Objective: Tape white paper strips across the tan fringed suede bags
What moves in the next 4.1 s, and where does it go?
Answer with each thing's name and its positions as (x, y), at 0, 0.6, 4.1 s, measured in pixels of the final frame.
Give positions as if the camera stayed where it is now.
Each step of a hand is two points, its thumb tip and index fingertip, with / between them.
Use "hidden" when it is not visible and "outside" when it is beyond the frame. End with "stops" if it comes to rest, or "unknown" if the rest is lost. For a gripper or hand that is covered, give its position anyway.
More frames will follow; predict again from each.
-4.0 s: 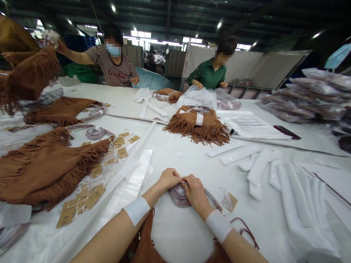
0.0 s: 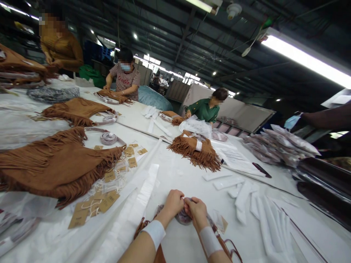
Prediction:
tan fringed suede bag: (159, 256) (159, 256) outside
coiled wrapped strap: (184, 213) (183, 213) (169, 187)
left hand: (182, 199)/(185, 199) (181, 198)/(185, 196) outside/(197, 242)
right hand: (184, 195)/(185, 200) (187, 202)/(188, 200) unknown

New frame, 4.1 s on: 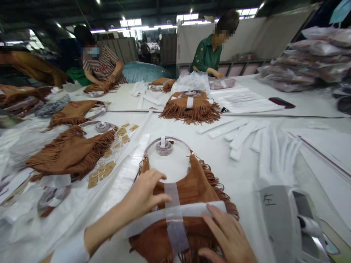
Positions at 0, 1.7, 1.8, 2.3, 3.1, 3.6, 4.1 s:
tan fringed suede bag: (181, 203) (211, 192) (211, 192) (182, 212) (182, 215) stops
white padding strip: hidden hidden hidden hidden (223, 242) (183, 230) (179, 228)
translucent paper band: (175, 218) (175, 218) (175, 218) (175, 218) (178, 226) (176, 227) (178, 229)

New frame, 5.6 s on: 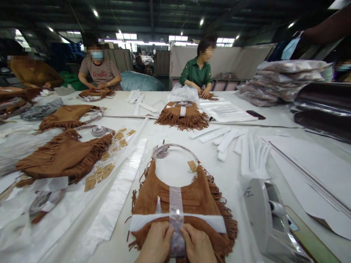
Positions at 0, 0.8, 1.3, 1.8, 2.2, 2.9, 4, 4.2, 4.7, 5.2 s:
left hand: (171, 225)/(169, 239) (167, 237)/(174, 229) (163, 250)/(172, 235) (164, 231)/(169, 229) (161, 227)/(168, 219) (164, 226)/(170, 206) (169, 225)/(171, 218) (173, 223)/(175, 223) (170, 217)/(173, 222) (172, 211)/(171, 224)
right hand: (183, 226)/(181, 239) (177, 220)/(178, 226) (182, 228)/(181, 223) (180, 231)/(181, 226) (179, 230)/(180, 238) (176, 224)/(176, 231) (175, 223)/(180, 231) (175, 222)/(180, 232) stops

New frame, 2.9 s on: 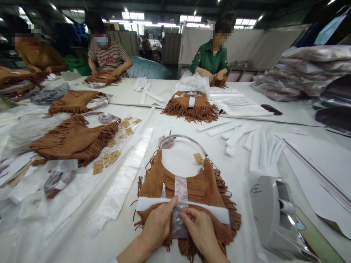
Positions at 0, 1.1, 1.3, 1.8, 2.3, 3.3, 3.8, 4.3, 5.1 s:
left hand: (169, 213)/(176, 195) (175, 213)/(177, 206) (178, 211)/(180, 211) (176, 205)/(178, 210) (178, 200)/(176, 212) (184, 212)/(184, 217) (176, 216)/(178, 223) (177, 219)/(176, 228) (177, 219)/(179, 227)
right hand: (181, 212)/(180, 218) (182, 212)/(185, 219) (182, 211)/(186, 220) (182, 211)/(185, 219) (184, 210)/(186, 218) (184, 211)/(185, 222) (187, 216)/(191, 228) (184, 220)/(187, 227) (183, 200)/(186, 207)

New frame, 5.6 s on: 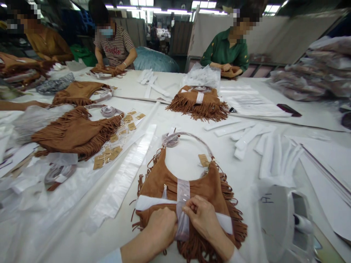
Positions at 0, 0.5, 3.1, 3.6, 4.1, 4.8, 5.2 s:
tan fringed suede bag: (185, 200) (185, 200) (202, 214) (215, 198) (216, 190) stops
coiled wrapped strap: (171, 140) (171, 140) (171, 140) (171, 140) (173, 140) (177, 134) (184, 135)
translucent paper band: (183, 210) (183, 208) (196, 214) stops
grey-brown scrap strip: hidden hidden hidden hidden hidden (217, 140) (231, 142)
left hand: (172, 222)/(171, 225) (183, 257)/(187, 225) (161, 166)/(156, 153) (164, 159)/(166, 152) (172, 135)/(169, 133) (175, 130)/(175, 128) (185, 130)/(183, 127)

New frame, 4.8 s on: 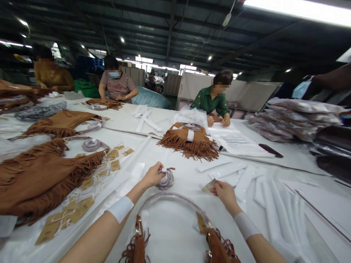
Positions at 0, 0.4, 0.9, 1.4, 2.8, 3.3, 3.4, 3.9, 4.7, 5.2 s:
tan fringed suede bag: (217, 254) (217, 254) (217, 254) (217, 254) outside outside outside outside outside outside
coiled wrapped strap: (165, 179) (173, 185) (178, 216) (186, 233) (171, 222) (171, 218) (170, 220) (168, 216) stops
grey-brown scrap strip: (210, 186) (226, 194) (280, 236) outside outside outside outside hidden hidden hidden
left hand: (164, 174)/(163, 170) (174, 178)/(172, 173) (182, 210)/(181, 199) (184, 228)/(187, 208) outside (161, 223)/(159, 203) (167, 209)/(163, 192) (167, 210)/(172, 194) (171, 205)/(175, 205) (169, 200)/(172, 197)
right hand: (214, 184)/(212, 186) (227, 195)/(226, 196) (273, 242)/(260, 238) (193, 230)/(190, 217) (173, 214)/(175, 204) (173, 208)/(174, 205) (173, 207)/(174, 204) (180, 205)/(178, 204) (183, 203)/(179, 208) (175, 202)/(180, 210)

